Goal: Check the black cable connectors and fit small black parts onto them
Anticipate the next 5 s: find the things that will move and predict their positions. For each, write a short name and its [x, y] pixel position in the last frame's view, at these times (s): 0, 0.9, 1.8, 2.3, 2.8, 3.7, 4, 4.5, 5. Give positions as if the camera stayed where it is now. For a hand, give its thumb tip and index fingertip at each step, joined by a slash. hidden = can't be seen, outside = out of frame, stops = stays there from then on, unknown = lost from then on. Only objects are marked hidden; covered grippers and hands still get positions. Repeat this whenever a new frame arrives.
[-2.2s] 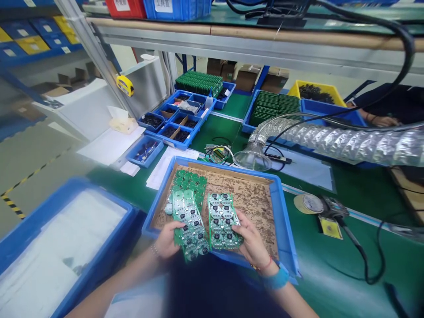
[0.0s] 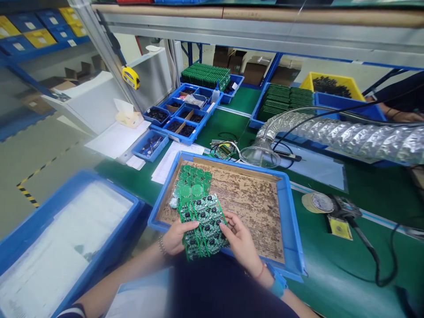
green circuit board panel: [212, 224] [212, 226] [217, 222] [218, 206] [212, 202] [212, 201] [210, 201] [212, 198] hidden
green circuit board panel: [192, 232] [192, 233] [191, 231] [187, 229] [188, 227] [190, 228] [191, 227] [193, 224] [211, 211]
left hand: [200, 225]/[204, 215] [199, 226]/[202, 215] [195, 220]/[200, 212] [186, 219]/[193, 211] [188, 218]/[194, 210] [185, 213]/[196, 209] [185, 213]/[197, 208] [186, 211]/[194, 208] [182, 209]/[188, 206]
right hand: [221, 224]/[220, 214] [220, 225]/[219, 217] [226, 217]/[223, 215] [222, 203]/[223, 203] [216, 199]/[216, 200] [217, 201]/[218, 203] [213, 202]/[214, 201] [199, 216]/[200, 216] [218, 210]/[220, 213]

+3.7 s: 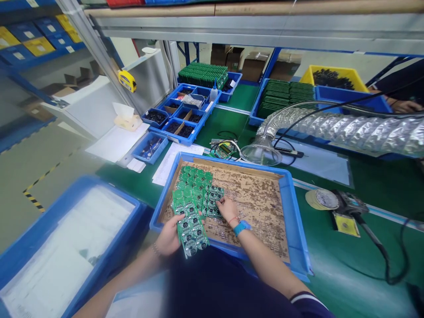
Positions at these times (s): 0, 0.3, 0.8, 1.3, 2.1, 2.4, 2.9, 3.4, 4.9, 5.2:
green circuit board panel: [191, 231] [192, 229] [194, 225] [213, 211] [212, 203] [212, 202] [212, 202] [212, 202] [216, 203] [216, 203]
left hand: [186, 215]/[197, 211] [186, 215]/[197, 210] [187, 213]/[195, 210] [183, 211]/[189, 207] [183, 215]/[189, 212] stops
right hand: [218, 202]/[220, 203] [215, 203]/[215, 201] [201, 217]/[202, 217] [219, 211]/[221, 213] [217, 199]/[217, 203] [216, 199]/[217, 204] [217, 206]/[213, 199] [216, 206]/[213, 199] [223, 207]/[220, 200] [222, 208]/[218, 201]

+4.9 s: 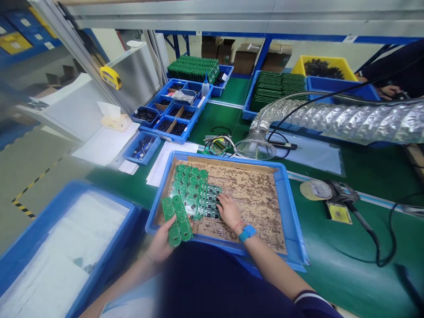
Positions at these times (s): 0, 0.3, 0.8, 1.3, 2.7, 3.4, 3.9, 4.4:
green circuit board panel: [177, 220] [177, 220] [181, 219] [185, 217] [212, 201] [212, 201] [211, 200] [212, 198]
right hand: [219, 205]/[216, 198] [218, 205]/[215, 199] [197, 219]/[194, 218] [186, 236]/[188, 214] [218, 208]/[219, 206] [218, 209]/[218, 204] [213, 212]/[210, 201] [201, 221]/[198, 211]

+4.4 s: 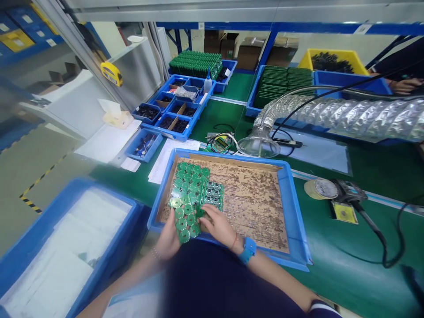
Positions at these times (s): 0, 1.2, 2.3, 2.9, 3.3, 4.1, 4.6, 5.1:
green circuit board panel: [186, 218] [201, 216] [215, 200] [214, 200] [215, 200] [213, 198] stops
left hand: [176, 209]/[189, 205] [185, 217]/[187, 214] [184, 218]/[187, 208] [185, 217]/[188, 208] [186, 218]/[188, 209] [182, 222]/[185, 216] [114, 249]/[122, 244] [74, 267]/[78, 267]
right hand: [202, 219]/[200, 209] [212, 217]/[208, 217] [223, 207]/[223, 198] [214, 209]/[209, 199] [215, 209]/[210, 199] [214, 207]/[210, 199] [219, 214]/[216, 203] [135, 248]/[135, 235]

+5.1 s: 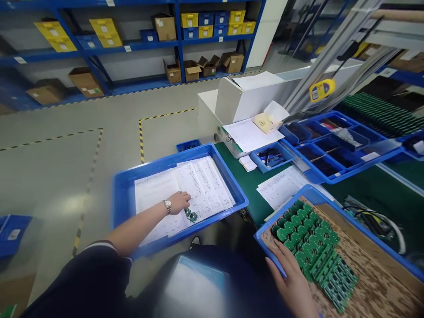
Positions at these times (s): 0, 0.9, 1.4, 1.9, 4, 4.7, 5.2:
printed paper sheet: [157, 199] [229, 196] [297, 203] [291, 190] stops
printed paper sheet: [201, 187] [201, 187] [201, 187] [201, 187] [185, 194] [241, 185] [241, 182]
narrow green circuit board strip: [191, 215] [191, 215] [187, 212] [188, 212] outside [380, 310] [380, 310]
left hand: [183, 208]/[185, 211] [211, 226]/[224, 228] [179, 213]/[188, 201] [178, 213]/[186, 210] [189, 178]/[190, 180] [228, 160]/[228, 159] [216, 151]/[218, 147]
right hand: [268, 261]/[266, 246] [243, 204]/[241, 202] [306, 216]/[312, 208] [286, 210]/[296, 207] [363, 302]/[371, 309] [253, 218]/[251, 209] [264, 199]/[261, 198]

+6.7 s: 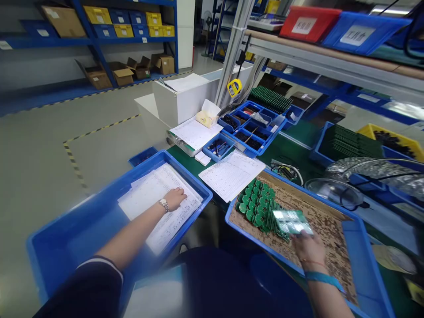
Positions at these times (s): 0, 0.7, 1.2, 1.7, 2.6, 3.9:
printed paper sheet: [162, 205] [167, 210] [218, 201] [235, 174] hidden hidden
printed paper sheet: hidden hidden [166, 217] [172, 204] [212, 182] [234, 174]
small rectangular green circuit board: hidden hidden [165, 203] [165, 203] [165, 203] [300, 219]
left hand: [181, 205]/[187, 201] [176, 189]/[177, 192] [194, 172]/[196, 170] [184, 193]/[187, 193] [191, 154]/[191, 153] [169, 193]/[171, 186]

